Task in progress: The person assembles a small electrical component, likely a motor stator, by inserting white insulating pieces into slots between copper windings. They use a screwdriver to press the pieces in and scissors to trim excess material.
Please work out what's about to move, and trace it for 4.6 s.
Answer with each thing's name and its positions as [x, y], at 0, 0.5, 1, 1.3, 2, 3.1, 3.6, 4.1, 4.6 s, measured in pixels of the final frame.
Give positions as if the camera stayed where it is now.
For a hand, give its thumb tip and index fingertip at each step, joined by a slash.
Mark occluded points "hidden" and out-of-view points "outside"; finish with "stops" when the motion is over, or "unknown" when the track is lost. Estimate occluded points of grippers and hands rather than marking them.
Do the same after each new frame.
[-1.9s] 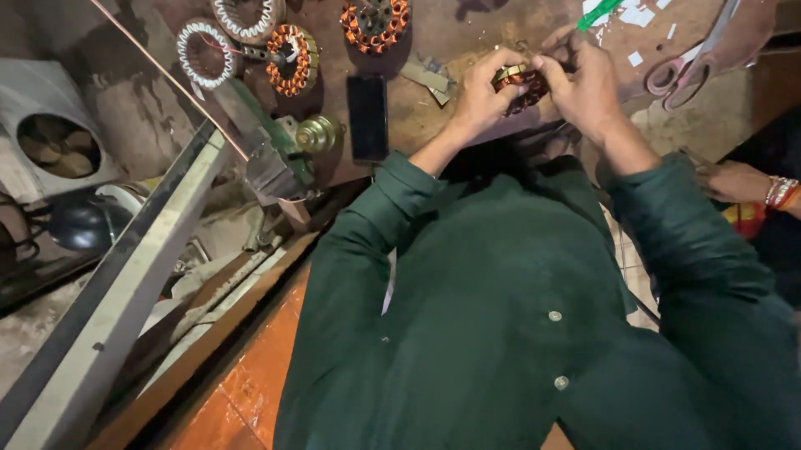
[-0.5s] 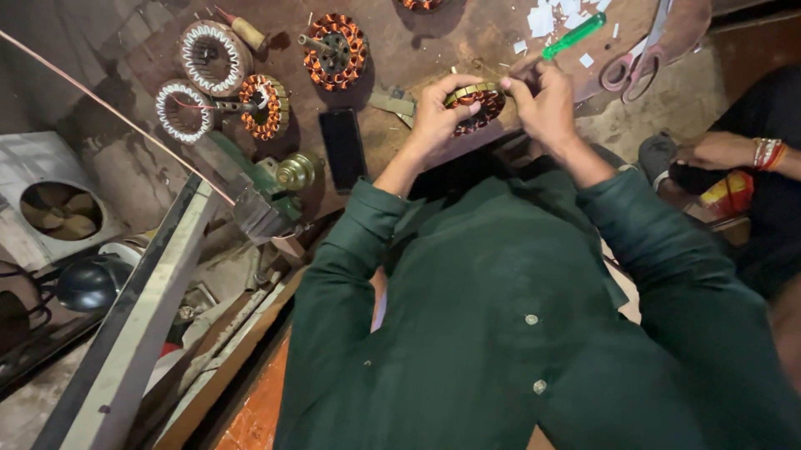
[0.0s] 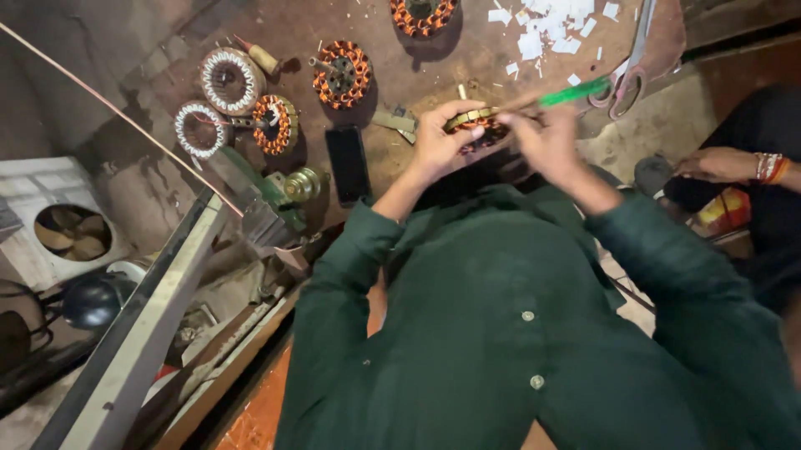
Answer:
copper-wound stator with brass-colored rim and shaft: [477, 127] [517, 141] [457, 139] [468, 124] [472, 117] [465, 109] [471, 106] stops
green-handled screwdriver: [542, 103] [648, 161] [571, 45] [572, 36] stops
small white insulating piece: hidden hidden hidden hidden [546, 66] hidden hidden [478, 94] [480, 90]
left hand: [483, 130]/[484, 104] [522, 156]/[524, 127] [463, 131]/[459, 107] [475, 117]/[473, 92] [477, 115]/[474, 92] [469, 114]/[467, 90] [476, 112]/[474, 87] stops
right hand: [506, 117]/[510, 112] [566, 151]/[578, 153] [557, 63]/[566, 52] [524, 70]/[516, 42] [543, 64]/[534, 53] [496, 103]/[486, 92] [496, 96]/[490, 92] [485, 95]/[484, 91] [496, 93]/[487, 85]

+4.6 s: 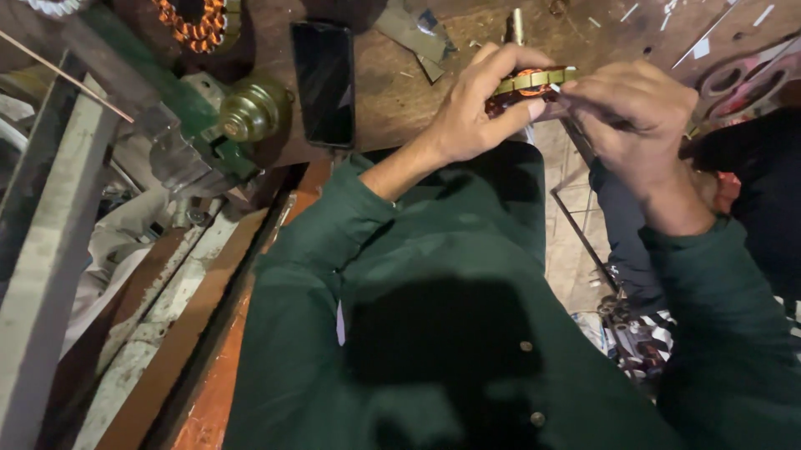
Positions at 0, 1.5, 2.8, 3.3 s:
copper-wound stator with brass-colored rim and shaft: [531, 87] [522, 125] [537, 107] [537, 97]
green-handled screwdriver: [721, 18] [721, 18] hidden [625, 91]
small white insulating piece: [554, 87] [537, 137] hidden hidden
left hand: [533, 103]/[540, 64] [524, 146]/[537, 109] [541, 117]/[548, 74] [545, 106]/[553, 75]
right hand: [576, 101]/[571, 88] [544, 132]/[563, 93] [732, 37]/[706, 42] [583, 99]/[601, 96]

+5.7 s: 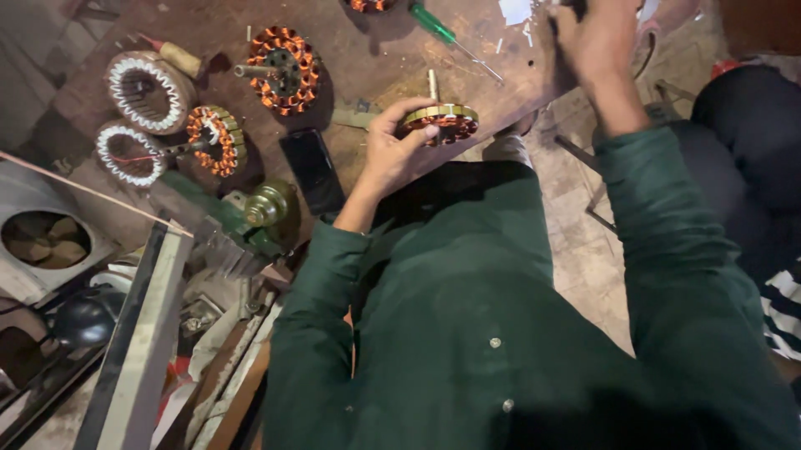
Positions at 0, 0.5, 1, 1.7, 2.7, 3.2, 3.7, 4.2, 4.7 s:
copper-wound stator with brass-colored rim and shaft: [439, 122] [438, 120] [433, 132] [473, 142] stops
pink-handled scissors: [647, 19] [647, 19] [647, 19] [647, 19] [550, 70] [565, 50] [569, 98] stops
small white insulating piece: hidden hidden outside [456, 89] [506, 34] [503, 65] [502, 59] [498, 64] [495, 72]
left hand: [434, 131]/[432, 105] [436, 127]/[434, 100] [430, 125]/[422, 91] [459, 82]/[464, 48] [498, 36]/[499, 19] [495, 65]/[497, 40] [496, 65]/[495, 47] [494, 68]/[493, 55] [491, 75]/[484, 34]

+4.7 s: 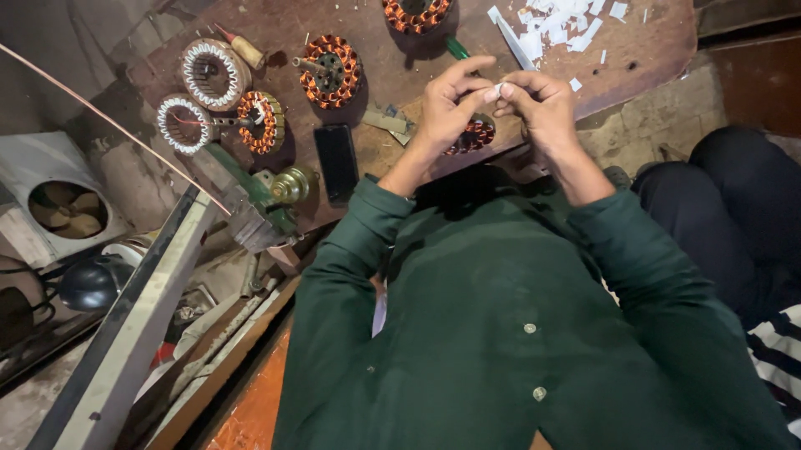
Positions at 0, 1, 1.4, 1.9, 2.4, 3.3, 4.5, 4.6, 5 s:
copper-wound stator with brass-colored rim and shaft: [471, 134] [471, 134] [471, 134] [471, 134] [471, 134] [460, 122] [457, 119] [457, 120] [463, 121]
pink-handled scissors: [528, 67] [528, 67] [533, 92] [492, 118] [538, 100] stops
small white insulating piece: [497, 89] [485, 115] [474, 86] [480, 92] [494, 113] [489, 128] [467, 119] stops
left hand: [493, 91]/[491, 57] [477, 128]/[470, 106] [469, 94]/[470, 82] [473, 95]/[477, 83] [488, 113]/[490, 95] [475, 135]/[473, 107] [474, 133]/[468, 110] [473, 132]/[465, 111] [478, 130]/[470, 117]
right hand: [503, 83]/[499, 78] [499, 112]/[495, 102] [531, 123]/[549, 77] [487, 173]/[499, 107] [518, 124]/[522, 100] [499, 128]/[494, 123] [490, 126]/[475, 120] stops

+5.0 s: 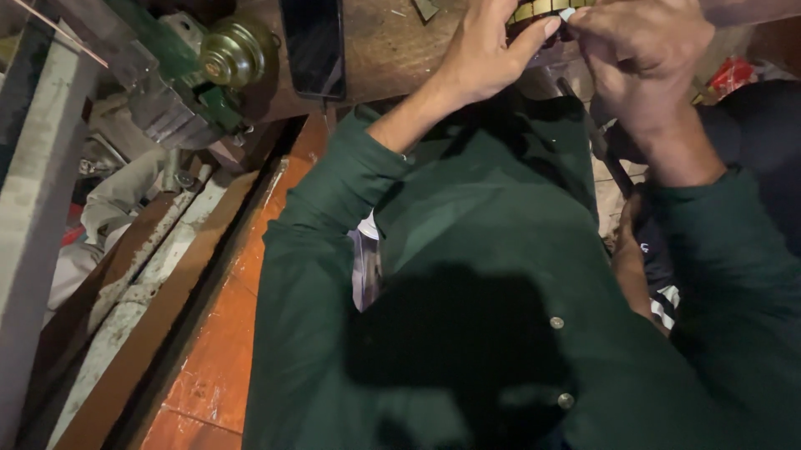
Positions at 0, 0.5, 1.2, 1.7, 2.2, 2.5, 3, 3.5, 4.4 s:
copper-wound stator with brass-colored rim and shaft: [548, 14] [545, 12] [526, 77] [541, 54] [518, 34] [562, 118] [604, 197] [575, 200] [529, 25]
green-handled screwdriver: outside outside outside outside [764, 88] outside outside outside hidden
small white insulating piece: [567, 14] [549, 51] [529, 95] [542, 68] [521, 25] [555, 150] [593, 247] [586, 238] hidden
left hand: [551, 25]/outside [549, 30]/outside [525, 106]/[526, 68] [531, 77]/[546, 40] [524, 43]/[514, 5] [553, 164]/[544, 129] [590, 250]/[591, 229] [587, 246]/[583, 227] [528, 40]/outside
right hand: [596, 30]/[578, 25] [581, 27]/[584, 4] [540, 95]/[557, 64] outside outside [678, 142]/[716, 129] [667, 282]/[725, 303] [662, 250]/[674, 254] [570, 2]/[580, 4]

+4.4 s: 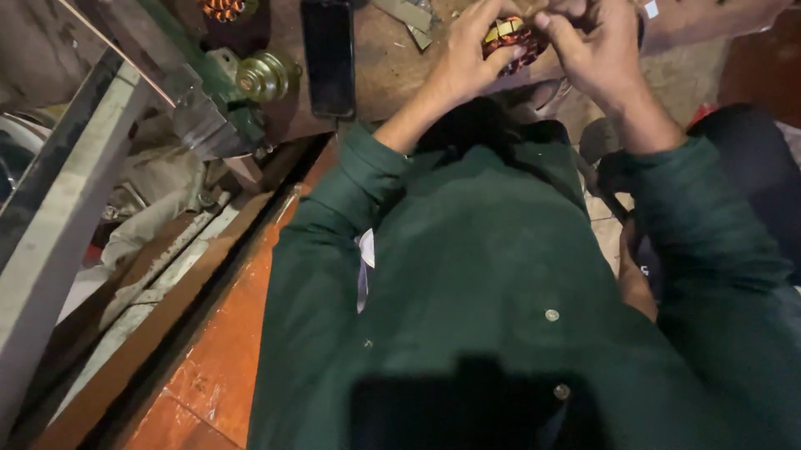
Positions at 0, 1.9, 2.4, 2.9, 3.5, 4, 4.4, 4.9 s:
pink-handled scissors: [652, 6] [652, 6] [652, 6] [652, 6] [670, 0] [634, 11] [629, 30] [650, 23]
left hand: [513, 51]/[512, 15] [502, 48]/[509, 14] [518, 39]/outside outside outside outside outside outside
right hand: [545, 17]/[554, 19] outside unknown

